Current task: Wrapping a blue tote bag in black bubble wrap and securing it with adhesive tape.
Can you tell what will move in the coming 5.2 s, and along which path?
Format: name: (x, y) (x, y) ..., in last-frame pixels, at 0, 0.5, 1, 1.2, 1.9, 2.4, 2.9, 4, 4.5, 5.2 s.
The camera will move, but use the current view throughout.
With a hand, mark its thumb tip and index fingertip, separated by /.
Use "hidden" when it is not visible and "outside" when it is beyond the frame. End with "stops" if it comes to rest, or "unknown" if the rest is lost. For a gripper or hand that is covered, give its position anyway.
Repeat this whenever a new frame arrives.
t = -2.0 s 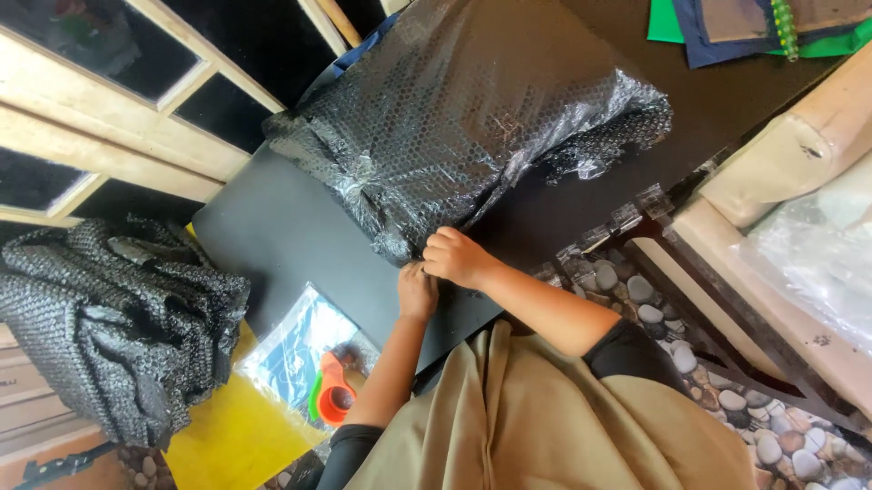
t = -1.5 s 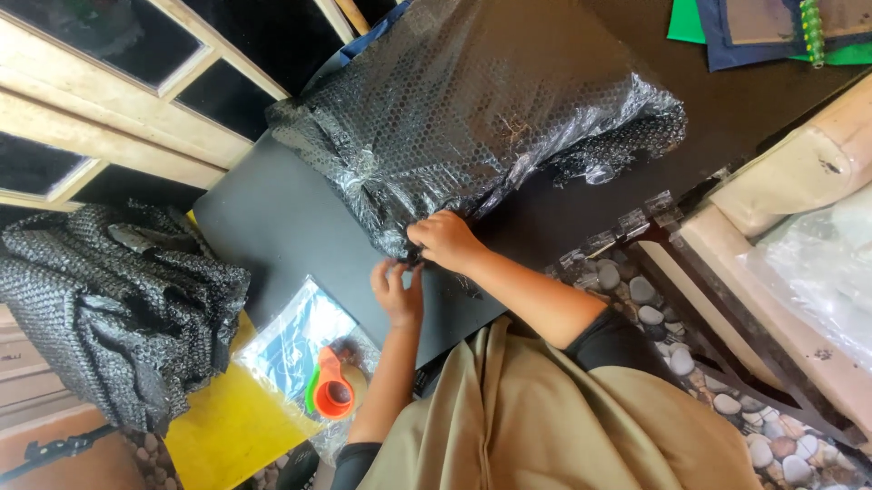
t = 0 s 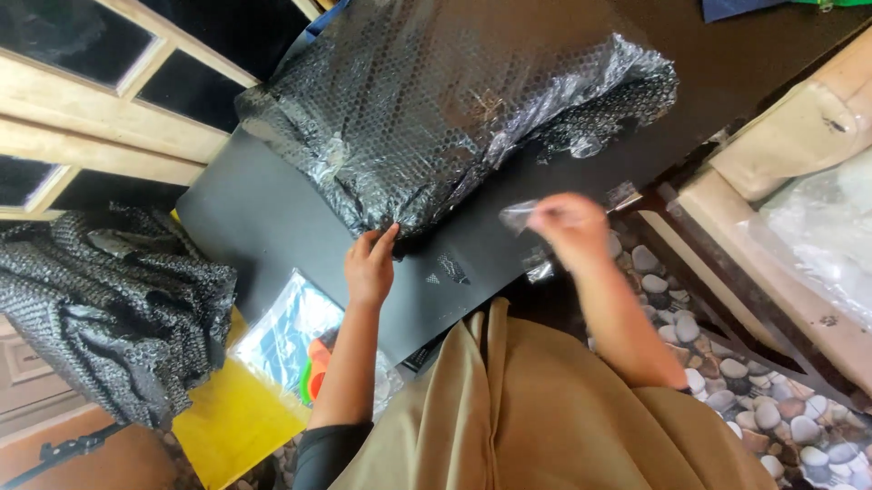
tote bag wrapped in black bubble wrap: (443, 95) (433, 96) (437, 98) (436, 98) (438, 94) (430, 96) (425, 91) (443, 86) (462, 77) (444, 91)
strip of clear tape: (518, 214) (404, 236) (401, 232) (396, 231) (395, 225) hidden hidden hidden hidden hidden
left hand: (389, 240)/(394, 227) (387, 240)/(393, 234) (391, 234)/(391, 229) (392, 232)/(390, 233) (397, 237)/(386, 227) (355, 240)/(349, 232) (586, 206)/(595, 152) (571, 141)/(573, 144) (576, 115)/(577, 104) (557, 118)/(553, 107)
right hand: (530, 220)/(537, 208) (397, 239)/(404, 234) (397, 234)/(407, 236) (395, 239)/(401, 240) (399, 229)/(390, 218) (546, 185)/(548, 159) (605, 155)/(629, 131) (594, 132)/(599, 135) (596, 115)/(600, 116) (635, 139)/(634, 130)

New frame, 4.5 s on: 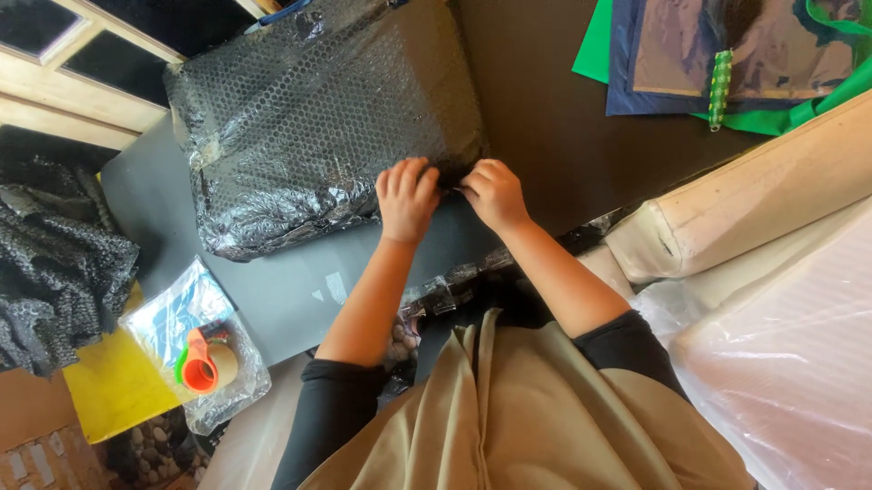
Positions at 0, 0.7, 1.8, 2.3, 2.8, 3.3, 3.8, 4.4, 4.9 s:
tote bag wrapped in black bubble wrap: (327, 122) (324, 127) (321, 124) (315, 123) (309, 119) (307, 118) (309, 109) (312, 108) (320, 109)
strip of clear tape: (497, 259) (497, 259) (501, 288) (440, 205) (434, 177) (430, 172) (429, 156) (435, 158) (435, 158)
left hand: (436, 179)/(434, 170) (436, 172)/(432, 162) (436, 170)/(433, 160) (436, 173)/(431, 159) (418, 163)/(416, 160) (421, 191)/(419, 177) (399, 210)/(406, 197) (338, 327)/(339, 322) (344, 345)/(344, 340)
right hand: (463, 181)/(465, 183) (497, 210)/(499, 201) (511, 291)/(513, 299) (435, 208)/(459, 206) (438, 168)/(452, 172) (430, 164)/(444, 165) (429, 153)/(439, 155) (435, 182)/(431, 150) (442, 179)/(439, 145)

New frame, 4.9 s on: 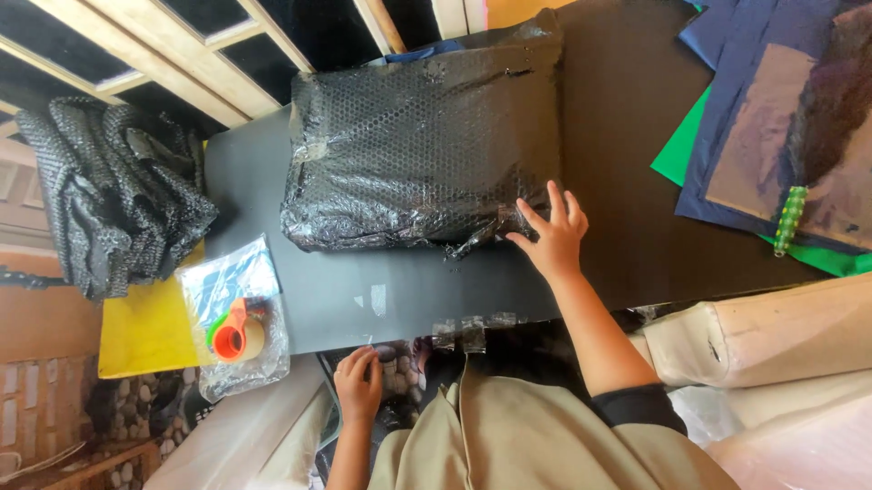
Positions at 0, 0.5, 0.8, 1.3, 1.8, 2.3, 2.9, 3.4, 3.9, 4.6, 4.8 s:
tote bag wrapped in black bubble wrap: (425, 147) (422, 146) (416, 163) (348, 225) (400, 240) (427, 150) (429, 167) (418, 160) (420, 148) (431, 154) (428, 154)
left hand: (374, 358)/(376, 353) (400, 337)/(402, 335) (432, 288)/(424, 283) (338, 326)/(314, 326) (336, 331)/(333, 312) (302, 240)/(344, 242) (320, 268)/(320, 267) (434, 236)/(441, 229) (361, 190)/(366, 179) (445, 252)/(444, 230) (450, 248)/(452, 234)
right hand: (509, 234)/(517, 204) (529, 198)/(570, 172) (513, 228)/(552, 225) (489, 210)/(498, 205) (508, 307)/(523, 311) (368, 269)/(385, 257) (461, 292)/(460, 265) (459, 296)/(460, 284) (445, 201)/(464, 195) (482, 246)/(502, 219) (513, 231)/(513, 222)

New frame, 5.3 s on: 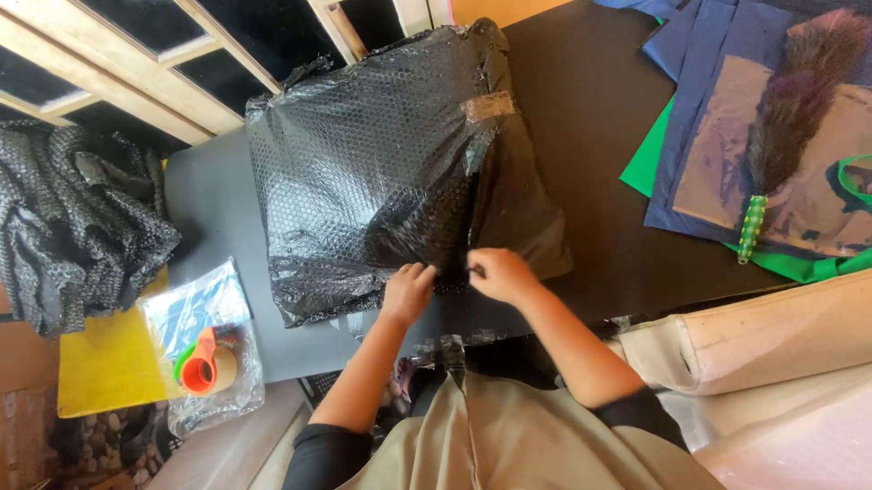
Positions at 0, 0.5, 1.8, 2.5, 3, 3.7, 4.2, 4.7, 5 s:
left hand: (430, 277)/(432, 273) (442, 273)/(447, 260) (420, 271)/(422, 266) (412, 254)/(413, 250) (414, 255)/(410, 248) (409, 233)/(410, 227) (412, 230)/(412, 216) stops
right hand: (474, 277)/(474, 271) (459, 247)/(501, 236) (422, 262)/(430, 243) (450, 285)/(444, 245) (440, 232)/(437, 234) (429, 214)/(443, 212) (507, 323)/(505, 312) (523, 345)/(522, 333) (499, 341)/(500, 329)

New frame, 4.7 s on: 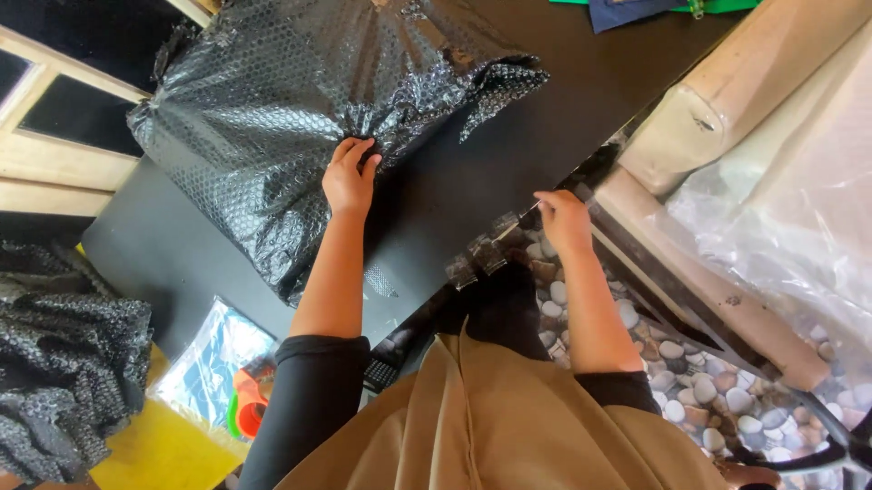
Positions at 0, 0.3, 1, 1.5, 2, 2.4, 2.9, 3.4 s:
strip of clear tape: (507, 227) (507, 227) (506, 227) (510, 228) (504, 235) (503, 229) (558, 256) (378, 151)
right hand: (542, 205)/(535, 195) (518, 215)/(513, 205) (515, 219)/(517, 220) (518, 237)/(517, 239) (502, 236)/(501, 228) (509, 229)/(506, 231) (561, 267)/(563, 265) (385, 155)/(379, 140)

